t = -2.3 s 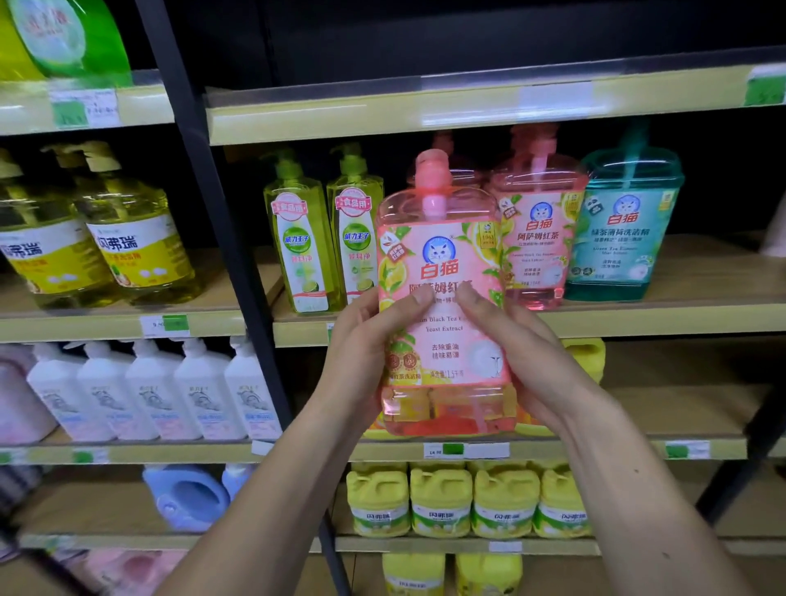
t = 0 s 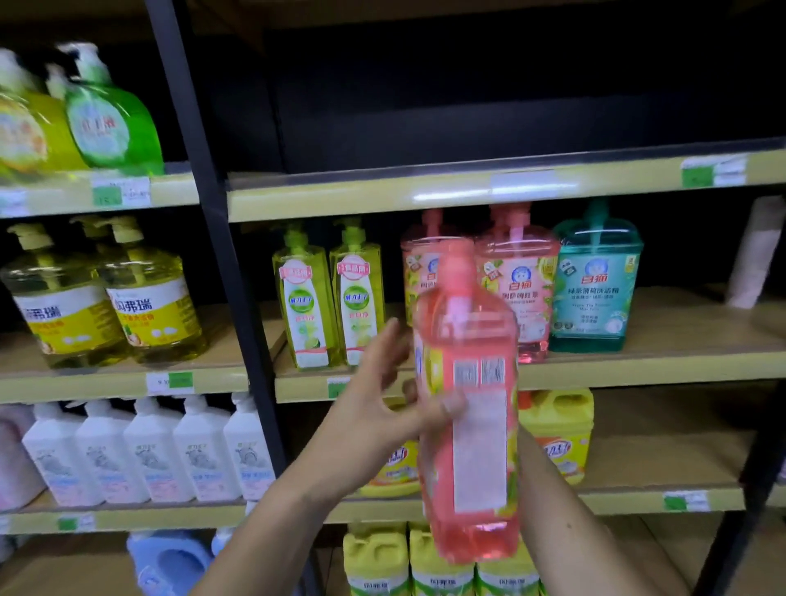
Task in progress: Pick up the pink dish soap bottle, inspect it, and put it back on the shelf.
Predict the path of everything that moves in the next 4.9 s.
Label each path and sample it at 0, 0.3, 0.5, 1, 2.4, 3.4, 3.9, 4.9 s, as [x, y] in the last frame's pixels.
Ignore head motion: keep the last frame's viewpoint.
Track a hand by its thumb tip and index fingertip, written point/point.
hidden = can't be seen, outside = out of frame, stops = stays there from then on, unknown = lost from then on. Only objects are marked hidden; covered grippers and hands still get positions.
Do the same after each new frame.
pink dish soap pump bottle: [468, 418] [458, 451] [420, 425] [453, 414] [512, 368] [585, 377] [547, 366] [403, 279]
pink dish soap pump bottle: [427, 268] [427, 268] [427, 268] [427, 268] [444, 280] [461, 288] [422, 274] [165, 390]
left hand: [467, 408]/[413, 312] [478, 468]/[423, 356] [457, 435]/[391, 346] [439, 391]/[415, 345] [438, 260]/[423, 258] [470, 310]/[437, 261] [439, 291]/[386, 228] [260, 398]/[239, 301]

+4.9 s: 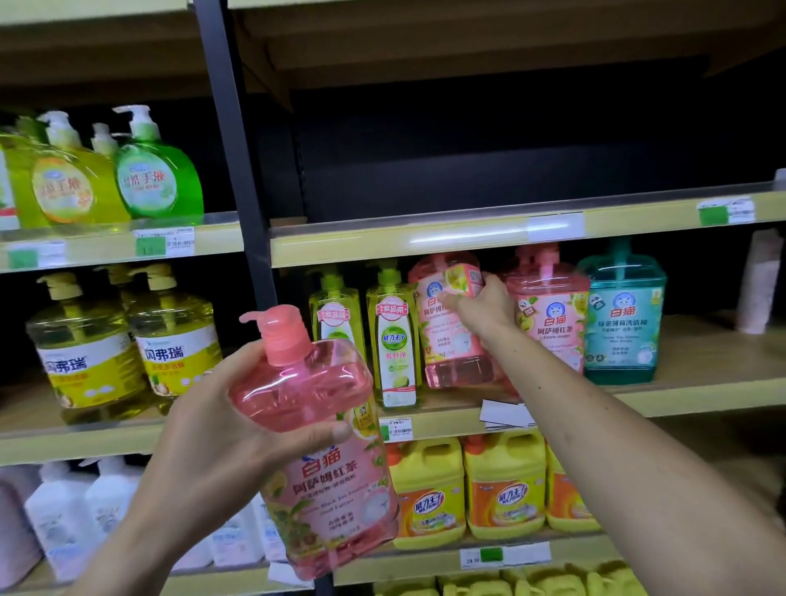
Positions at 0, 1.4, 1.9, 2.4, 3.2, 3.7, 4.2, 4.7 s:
pink dish soap pump bottle: [450, 320] [454, 317] [477, 308] stops
pink dish soap pump bottle: [319, 452] [356, 474] [410, 469] [511, 429] [529, 435] [527, 423] [563, 402] [540, 412]
left hand: [350, 451]/[319, 350] [381, 511]/[341, 394] [439, 491]/[397, 388] [538, 344]/[468, 310] [515, 440]/[498, 403] [478, 418]/[503, 426] [578, 467]/[522, 387] [564, 480]/[510, 412]
right hand: [438, 297]/[466, 287] [419, 262]/[437, 261] [440, 282]/[458, 274] [516, 419]/[513, 381] [550, 413]/[522, 402] unknown

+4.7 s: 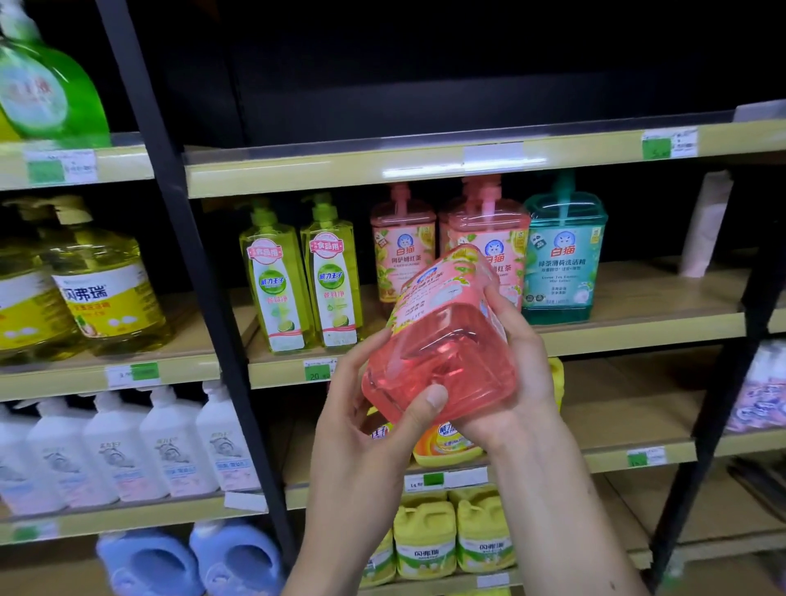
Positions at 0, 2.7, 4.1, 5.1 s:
pink dish soap pump bottle: [442, 338] [409, 379] [412, 373] [411, 366]
left hand: [448, 397]/[405, 336] [394, 375]/[393, 353] [411, 372]/[388, 370] [411, 411]/[394, 367]
right hand: [476, 279]/[431, 300] [412, 314]/[390, 329] [431, 321]/[451, 321] [417, 394]/[450, 297]

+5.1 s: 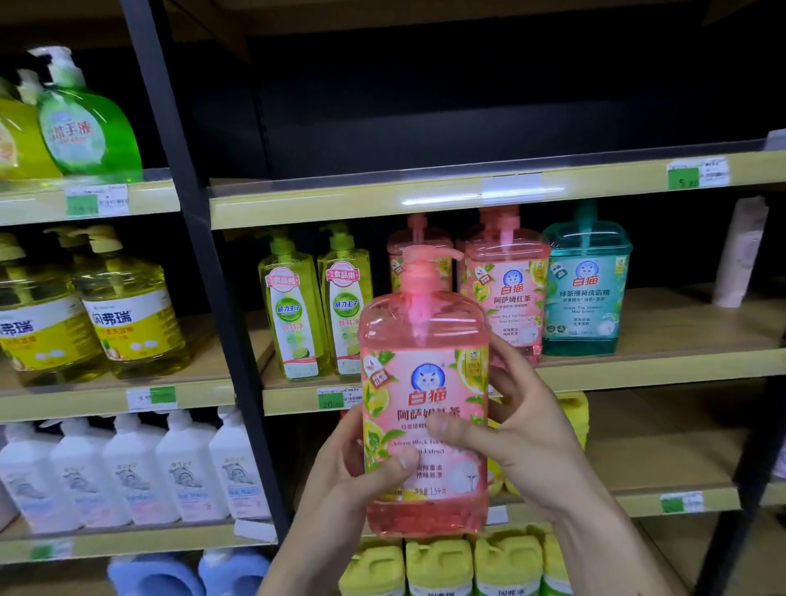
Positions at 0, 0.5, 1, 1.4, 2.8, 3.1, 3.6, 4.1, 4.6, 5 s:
pink dish soap pump bottle: [425, 406] [415, 445] [423, 441] [420, 418] [417, 425] [415, 446] [410, 462] [403, 453] [400, 458] [409, 449]
left hand: [424, 454]/[408, 403] [424, 518]/[402, 439] [423, 480]/[409, 426] [397, 389]/[423, 390] [405, 403]/[418, 389] [411, 426]/[387, 377] [433, 495]/[388, 397] [417, 485]/[387, 395] [345, 441]/[402, 424] unknown
right hand: [430, 439]/[466, 332] [425, 501]/[438, 375] [426, 434]/[427, 382] [421, 363]/[408, 370] [434, 385]/[410, 366] [462, 394]/[449, 349] [445, 435]/[423, 376] [445, 418]/[410, 382] [453, 379]/[432, 339] unknown

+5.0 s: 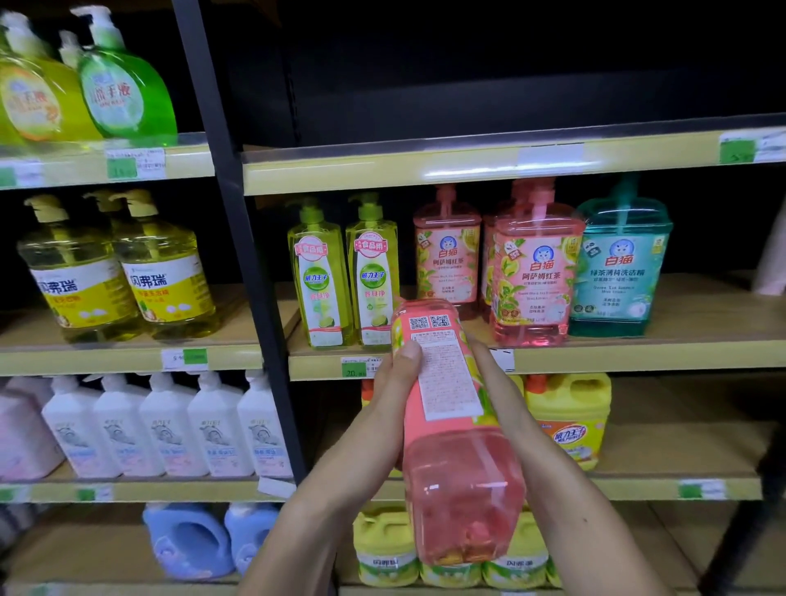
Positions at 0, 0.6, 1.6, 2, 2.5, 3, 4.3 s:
pink dish soap pump bottle: [436, 412] [445, 405] [442, 354] [437, 318] [443, 317] [452, 370] [468, 400]

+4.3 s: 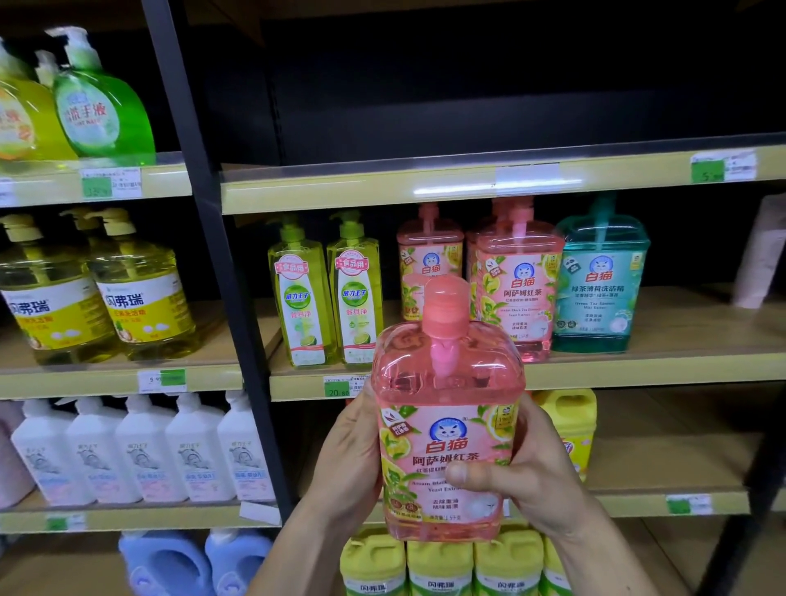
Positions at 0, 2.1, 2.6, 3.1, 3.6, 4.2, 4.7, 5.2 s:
pink dish soap pump bottle: [446, 424] [449, 365] [447, 347] [445, 331] [444, 317] [434, 290] stops
left hand: [378, 385]/[415, 386] [475, 355]/[417, 329] unknown
right hand: [442, 456]/[454, 373] [491, 388]/[440, 382] unknown

